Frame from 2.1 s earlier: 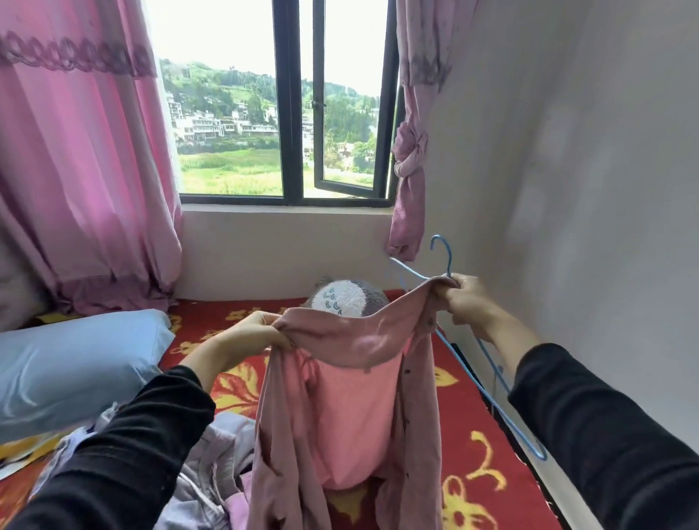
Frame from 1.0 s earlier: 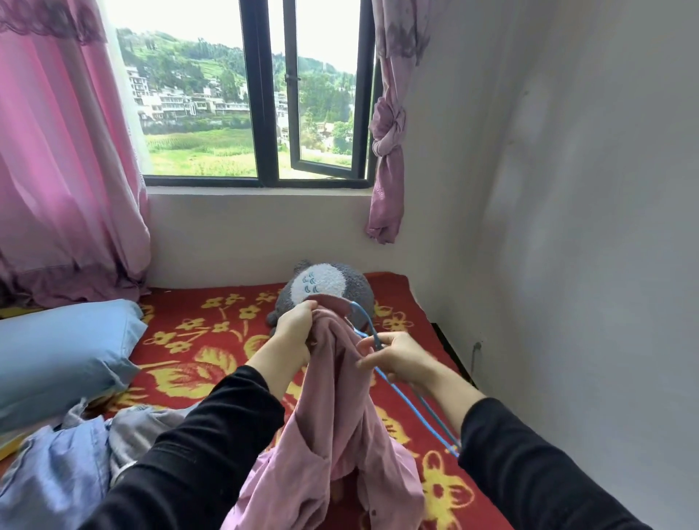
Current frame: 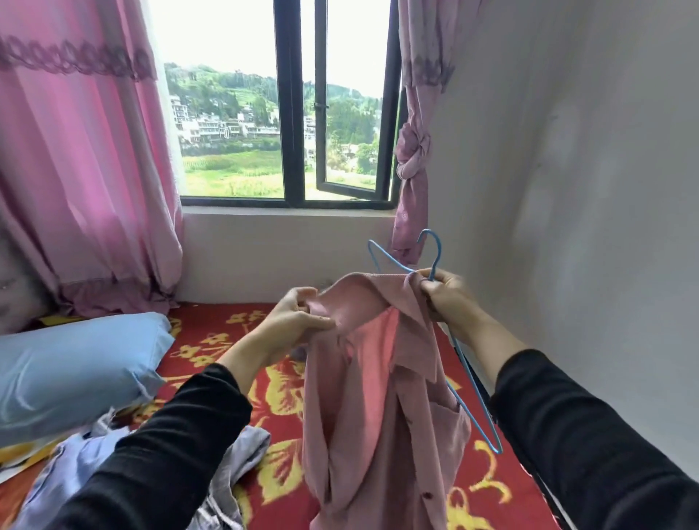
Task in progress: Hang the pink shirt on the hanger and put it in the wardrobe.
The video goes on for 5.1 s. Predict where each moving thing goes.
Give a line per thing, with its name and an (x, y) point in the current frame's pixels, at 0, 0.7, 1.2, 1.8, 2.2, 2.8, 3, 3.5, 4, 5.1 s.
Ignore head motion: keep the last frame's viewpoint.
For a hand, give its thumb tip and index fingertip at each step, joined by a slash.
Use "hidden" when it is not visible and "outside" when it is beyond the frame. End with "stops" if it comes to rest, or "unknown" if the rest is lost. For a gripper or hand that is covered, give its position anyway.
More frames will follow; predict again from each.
pink button-up shirt: (377, 404) (381, 384) (368, 436) (350, 460) (362, 462) (375, 435) (368, 438) (355, 467) (361, 474) (366, 468)
blue wire hanger: (442, 322) (467, 313) (447, 362) (454, 426) (424, 424) (428, 379) (418, 370) (401, 417) (384, 444) (361, 396)
left hand: (337, 329)/(323, 300) (368, 286)/(362, 275) (339, 321)/(323, 334) (332, 330)/(315, 350) (362, 348)/(366, 329) (328, 384)/(318, 386) (324, 395)/(327, 368) (322, 368)/(346, 369) (329, 376)/(353, 379) (283, 366)/(313, 362)
right hand: (417, 280)/(409, 280) (456, 279)/(444, 269) (437, 332)/(429, 328) (451, 392)/(449, 407) (411, 387)/(412, 403) (432, 327)/(424, 335) (419, 340)/(410, 341) (405, 390)/(396, 395) (397, 434)/(405, 440) (465, 402)/(459, 404)

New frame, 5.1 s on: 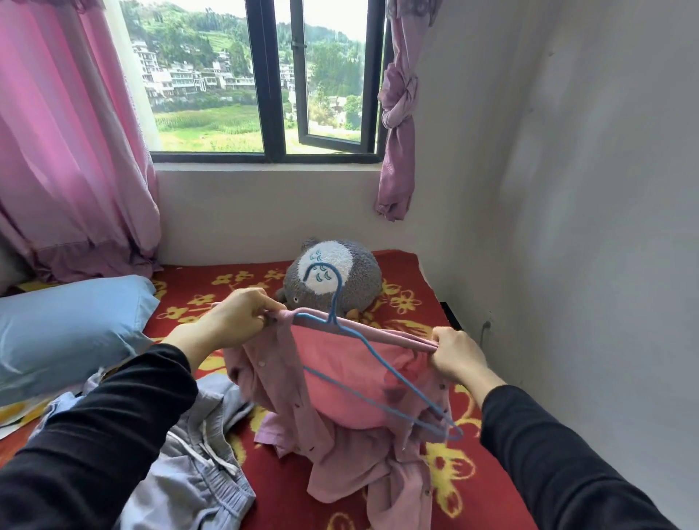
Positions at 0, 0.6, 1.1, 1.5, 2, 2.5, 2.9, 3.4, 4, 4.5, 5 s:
pink button-up shirt: (344, 410) (338, 403) (325, 367) (315, 371) outside hidden hidden hidden hidden hidden hidden
blue wire hanger: (339, 344) (340, 315) (331, 261) (301, 248) outside hidden hidden hidden hidden hidden hidden
left hand: (259, 319)/(290, 313) (281, 311)/(285, 294) (257, 274)/(275, 253) (209, 285)/(207, 287) outside unknown
right hand: (442, 347)/(436, 348) (409, 326)/(406, 320) (395, 270)/(390, 249) (371, 228)/(389, 248) (239, 307)/(234, 305) unknown

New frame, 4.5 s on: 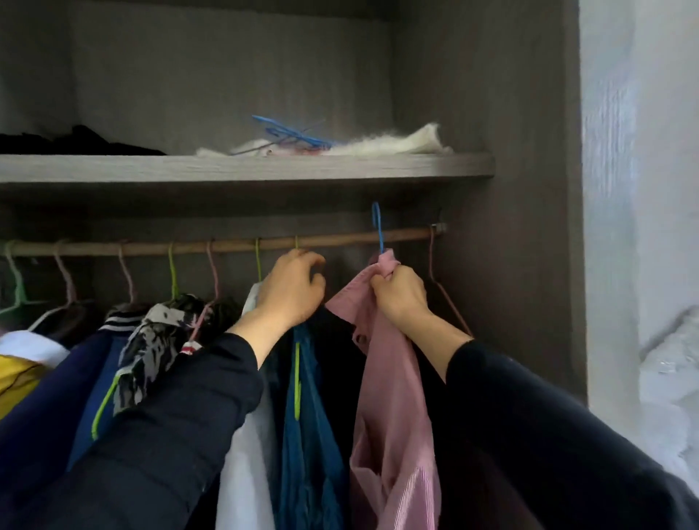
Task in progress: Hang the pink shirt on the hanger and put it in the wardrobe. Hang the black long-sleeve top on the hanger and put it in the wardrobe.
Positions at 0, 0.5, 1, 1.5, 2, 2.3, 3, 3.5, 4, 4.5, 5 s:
pink button-up shirt: (391, 404) (373, 381) outside stops
blue wire hanger: (379, 240) (330, 258) (322, 265) (322, 265) (322, 265) (322, 265) hidden hidden hidden hidden hidden
pink wire hanger: (442, 295) (442, 295) (450, 317) (449, 314) (441, 335) (485, 423) hidden hidden hidden hidden hidden
left hand: (316, 272)/(321, 256) (302, 261)/(303, 231) (301, 269)/(299, 232) (308, 272)/(299, 230) (310, 279)/(301, 235) (341, 298)/(333, 266) unknown
right hand: (378, 272)/(377, 277) (342, 289)/(345, 297) (402, 264)/(416, 262) (419, 270)/(428, 273) (400, 275)/(414, 291) (433, 339)/(449, 387) unknown

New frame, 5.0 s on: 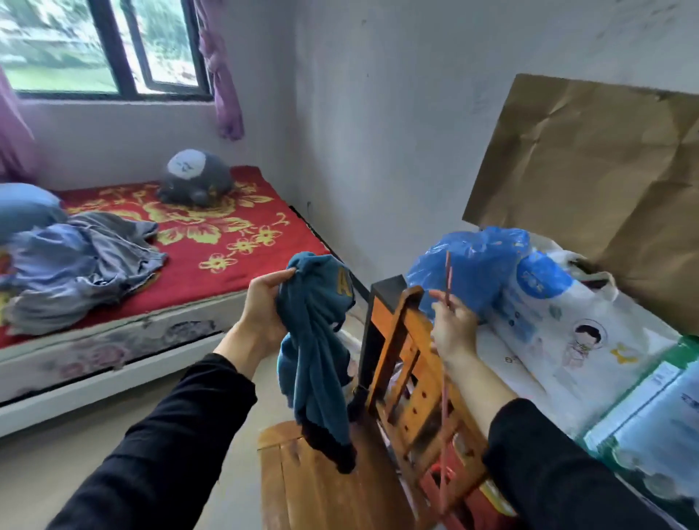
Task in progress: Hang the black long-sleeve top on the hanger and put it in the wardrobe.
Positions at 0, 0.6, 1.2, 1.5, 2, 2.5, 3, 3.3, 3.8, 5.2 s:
pink wire hanger: (446, 355) (187, 431) (61, 347) (43, 315) (86, 282) (125, 345) (95, 299) (111, 292) (169, 321) (33, 325)
black and teal long-sleeve top: (317, 350) (177, 423) (134, 420) (169, 388) (221, 391) (159, 422) (138, 419) (162, 400) (163, 394) (130, 412)
left hand: (297, 273)/(320, 269) (21, 309)/(41, 318) outside outside (41, 354)/(46, 349) (65, 294)/(54, 311) outside outside outside outside
right hand: (435, 300)/(425, 293) (166, 421)/(144, 390) (53, 331)/(24, 333) (28, 317)/(11, 322) (104, 286)/(84, 299) (102, 336)/(93, 338) (82, 288)/(77, 298) (92, 267)/(93, 274) (151, 291)/(151, 307) (73, 312)/(72, 335)

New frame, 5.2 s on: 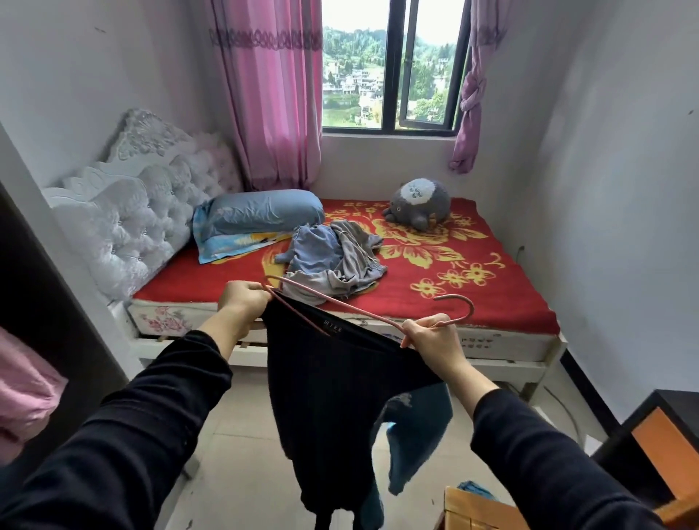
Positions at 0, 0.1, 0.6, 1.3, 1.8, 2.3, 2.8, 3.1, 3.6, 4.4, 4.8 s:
pink wire hanger: (377, 325) (373, 320) (352, 305) (325, 294) (274, 287) (104, 255) outside outside outside outside outside
black and teal long-sleeve top: (344, 399) (342, 392) (342, 391) (333, 412) (287, 398) (183, 365) (94, 299) (40, 264) outside outside outside
left hand: (269, 299)/(278, 295) (258, 303)/(267, 298) (271, 294)/(283, 292) (298, 299)/(283, 323) (245, 283)/(235, 309) (84, 272)/(84, 273) outside outside outside outside outside
right hand: (404, 324)/(401, 345) (403, 319)/(402, 341) (353, 292)/(369, 304) (330, 286)/(336, 289) (306, 305)/(321, 314) (114, 250)/(131, 258) (19, 201)/(22, 202) outside outside outside outside

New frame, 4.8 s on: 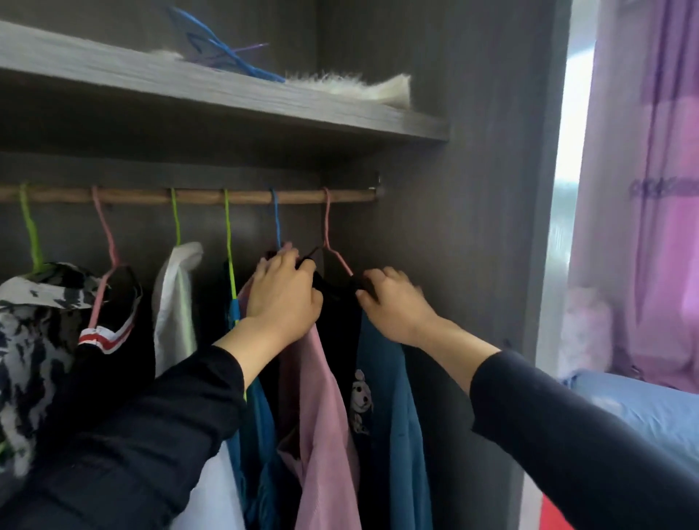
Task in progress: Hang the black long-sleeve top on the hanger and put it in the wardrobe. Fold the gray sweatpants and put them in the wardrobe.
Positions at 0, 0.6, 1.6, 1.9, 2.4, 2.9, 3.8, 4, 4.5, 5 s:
left hand: (316, 285)/(313, 257) (630, 517)/(615, 475) outside outside outside outside outside outside unknown
right hand: (360, 289)/(364, 276) outside unknown

